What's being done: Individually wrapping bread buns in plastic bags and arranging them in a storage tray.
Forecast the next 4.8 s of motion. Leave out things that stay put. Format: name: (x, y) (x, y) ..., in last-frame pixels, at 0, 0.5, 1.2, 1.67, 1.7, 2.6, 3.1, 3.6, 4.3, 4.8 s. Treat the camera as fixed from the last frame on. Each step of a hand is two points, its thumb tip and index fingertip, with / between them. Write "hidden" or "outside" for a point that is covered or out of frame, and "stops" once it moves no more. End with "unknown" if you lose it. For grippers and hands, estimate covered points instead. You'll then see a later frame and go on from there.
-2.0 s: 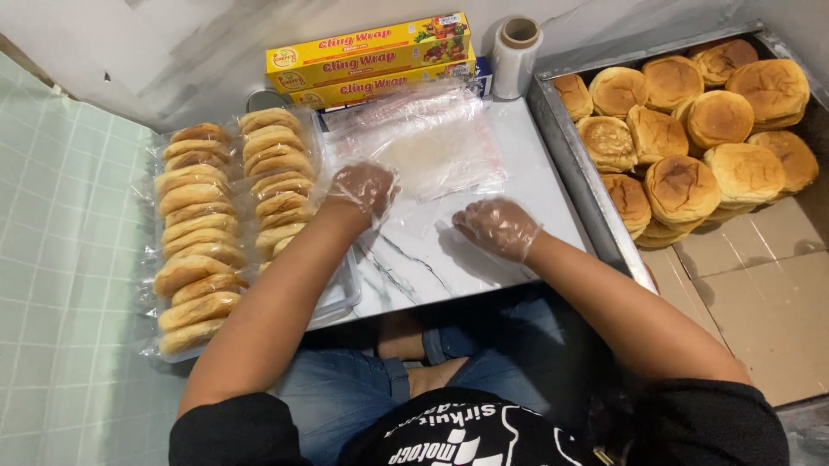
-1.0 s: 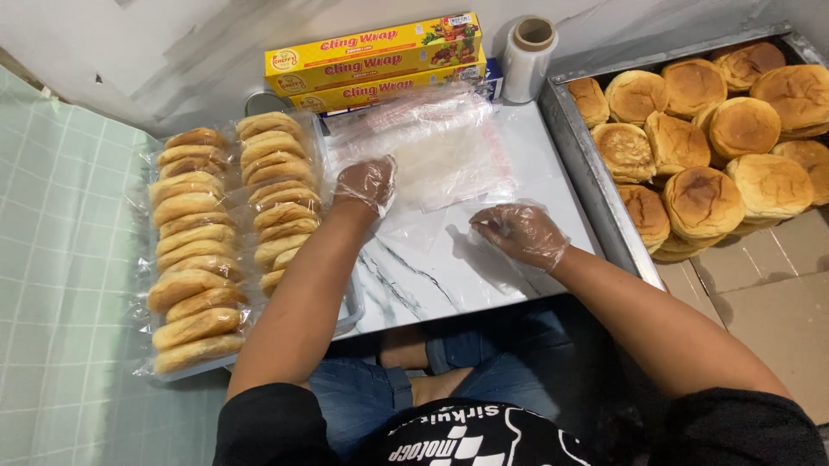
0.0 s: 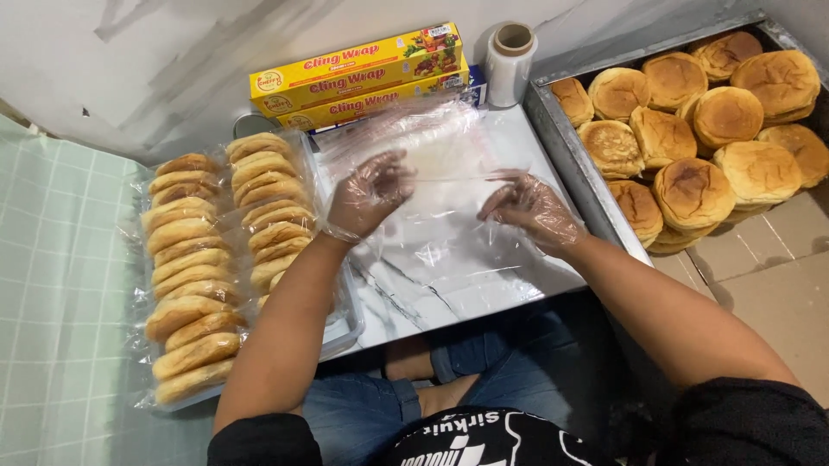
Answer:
clear plastic bag: (447, 214) (451, 230) (451, 238) (454, 243) (454, 243) (476, 234) (491, 238) (494, 233) (496, 234) (500, 227)
left hand: (413, 193)/(400, 150) (426, 205)/(421, 201) (440, 217)/(438, 211) (447, 236)/(450, 235) (447, 238)/(449, 238) (464, 249)/(459, 254) (479, 285)/(491, 271) (496, 285)/(498, 272) (467, 287)/(485, 282) (484, 290)/(485, 284)
right hand: (489, 213)/(483, 175) (472, 233)/(475, 215) (465, 239)/(466, 236) (458, 261)/(450, 251) (459, 261)/(452, 255) (463, 264)/(457, 225) (453, 255)/(456, 206) (459, 222)/(440, 203) (458, 260)/(468, 205) (464, 247)/(470, 191)

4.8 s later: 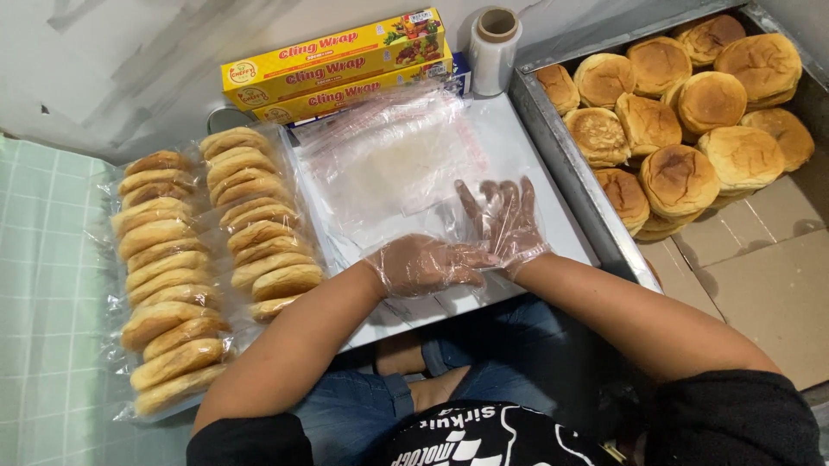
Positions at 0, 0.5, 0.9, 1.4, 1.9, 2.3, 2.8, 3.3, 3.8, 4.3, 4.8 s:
clear plastic bag: (490, 217) (490, 219) (486, 212) (465, 210) (463, 213) (457, 200) (460, 204) (465, 212) (466, 204) (467, 201) (468, 194)
round golden bread bun: (781, 136) (781, 136) (781, 136) (781, 136) (781, 136) (781, 136) (781, 136) (781, 136) (788, 131) (797, 127) outside
left hand: (474, 284)/(476, 276) (464, 288)/(491, 272) (451, 306)/(487, 259) (441, 213)/(469, 213) (449, 211)/(448, 218) (418, 196)/(435, 184) (419, 202)/(439, 183) (422, 210)/(440, 185) (421, 199)/(437, 182) (425, 208)/(451, 193) (434, 206)/(447, 187)
right hand: (453, 238)/(458, 181) (456, 241)/(461, 182) (452, 237)/(459, 177) (463, 226)/(440, 216) (471, 232)/(456, 217) (490, 206)/(488, 181) outside (786, 133)/(781, 148) (791, 136)/(795, 148) (807, 124)/(810, 127) outside

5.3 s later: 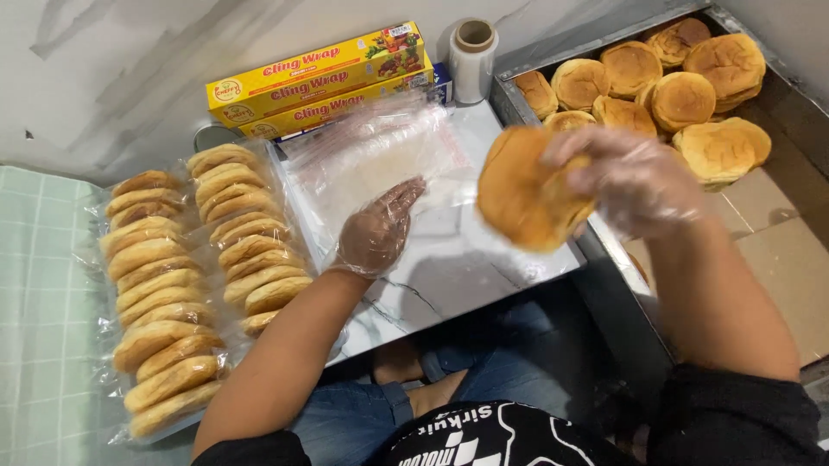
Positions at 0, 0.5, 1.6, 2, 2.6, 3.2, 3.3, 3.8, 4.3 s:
clear plastic bag: (443, 201) (442, 205) (478, 197) (463, 211) (447, 232) (440, 228) (440, 228) (442, 221) (440, 211)
round golden bread bun: (534, 188) (450, 203) (479, 192) (466, 202) (442, 229) (431, 226) (430, 228) (435, 221) (431, 210)
left hand: (408, 210)/(421, 190) (398, 207)/(412, 176) (394, 193)/(353, 148) (395, 182)/(407, 180) (394, 185)/(408, 183) (406, 186)/(420, 191) (408, 190)/(421, 195) (429, 215)/(420, 195) (419, 203)/(412, 188)
right hand: (613, 184)/(569, 153) (485, 210)/(468, 186) (496, 181)/(495, 174) (495, 190)/(486, 181) (487, 213)/(465, 205) (475, 195)/(466, 191) (472, 198)/(469, 194) (493, 177)/(492, 182) (473, 203)/(477, 194)

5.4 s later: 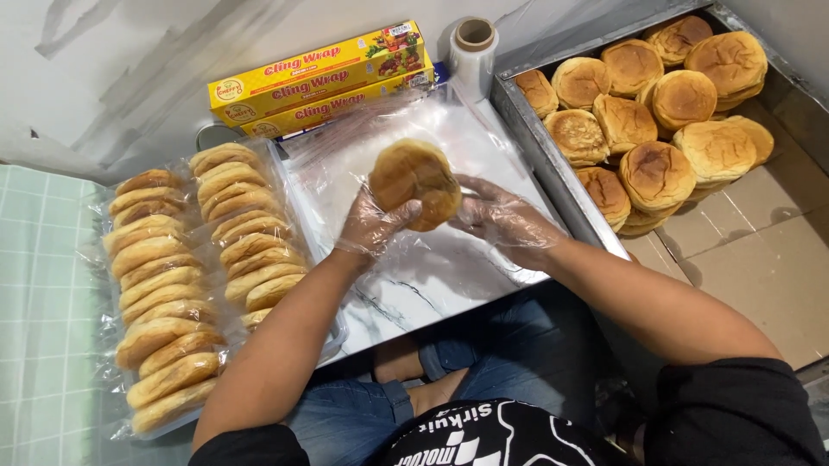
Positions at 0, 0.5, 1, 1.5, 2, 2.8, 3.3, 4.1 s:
clear plastic bag: (434, 181) (461, 211) (457, 203) (450, 190) (446, 184) (445, 219) stops
round golden bread bun: (414, 185) (469, 218) (461, 205) (450, 195) (446, 184) (444, 217) (439, 220) (435, 217)
left hand: (413, 204)/(399, 162) (417, 209)/(401, 167) (423, 204)/(410, 192) (405, 185)/(400, 186) (404, 189)/(396, 185) (418, 231)/(412, 238) (422, 236)/(401, 236) (435, 231)/(421, 203)
right hand: (461, 208)/(452, 179) (488, 172)/(474, 163) (498, 161)/(487, 156) (501, 156)/(494, 152) (487, 168)/(483, 168) (474, 217)/(481, 221) (467, 220)/(476, 205) (457, 241)/(439, 211)

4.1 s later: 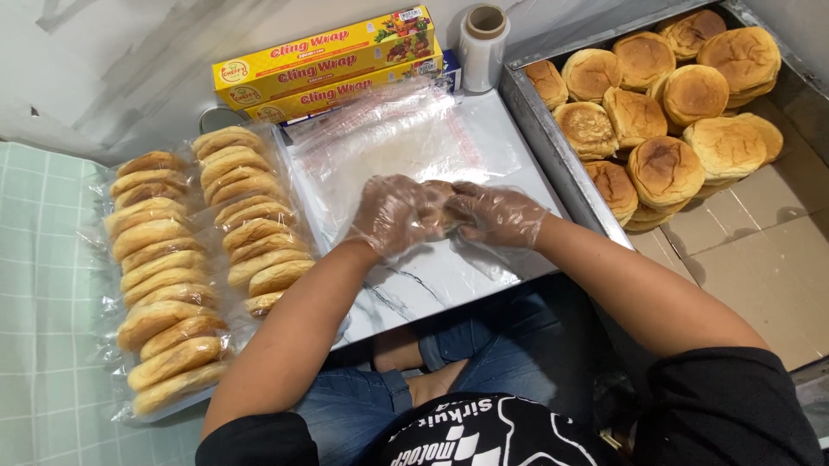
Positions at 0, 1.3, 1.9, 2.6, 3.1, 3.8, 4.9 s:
clear plastic bag: (443, 210) (493, 167) (326, 283) (265, 325) (294, 320) stops
round golden bread bun: (438, 207) (493, 167) (328, 282) (262, 326) (294, 320) stops
clear plastic bag: hidden (395, 161) (395, 161) (395, 161) (395, 161) (395, 161) (409, 152)
left hand: (440, 220)/(426, 192) (410, 233)/(401, 186) (292, 369)/(278, 359) (299, 362)/(277, 352) (326, 345)/(295, 328) (381, 208)/(376, 184) (361, 150)/(351, 155)
right hand: (462, 232)/(444, 201) (487, 165)/(486, 168) (362, 289)/(345, 241) (291, 316)/(260, 302) (399, 220)/(385, 205) (499, 145)/(500, 136) (501, 143)/(503, 134)

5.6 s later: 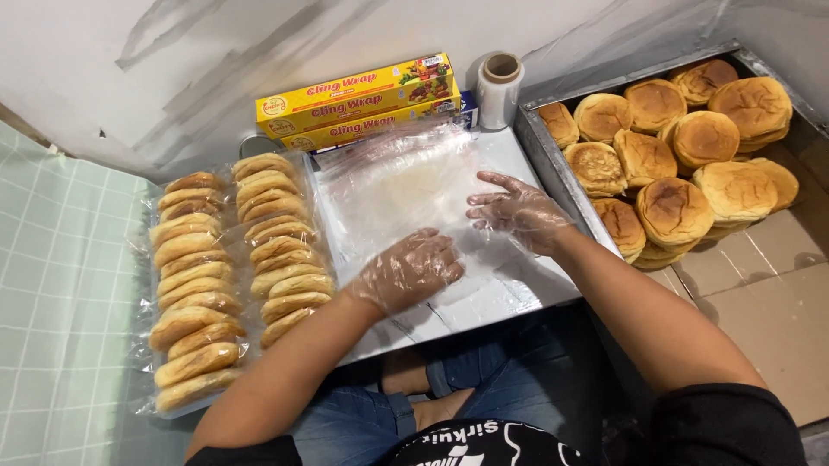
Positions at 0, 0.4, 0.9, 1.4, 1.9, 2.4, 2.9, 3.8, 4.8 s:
clear plastic bag: (447, 246) (445, 263) (444, 276) (436, 297) (435, 296) (437, 295) (439, 273) (430, 264) (417, 262)
left hand: (442, 271)/(457, 261) (417, 291)/(360, 247) (409, 279)/(418, 261) (424, 291)/(432, 294) (427, 295)/(427, 288) (431, 293)/(424, 290) (440, 310)/(432, 308) (441, 311)/(434, 306) (444, 305)/(439, 303)
right hand: (486, 208)/(479, 175) (487, 238)/(471, 194) (458, 249)/(452, 225) (433, 288)/(434, 276) (439, 286)/(445, 280) (456, 305)/(430, 273) (455, 273)/(447, 267) (479, 271)/(464, 252) (773, 180)/(773, 180)

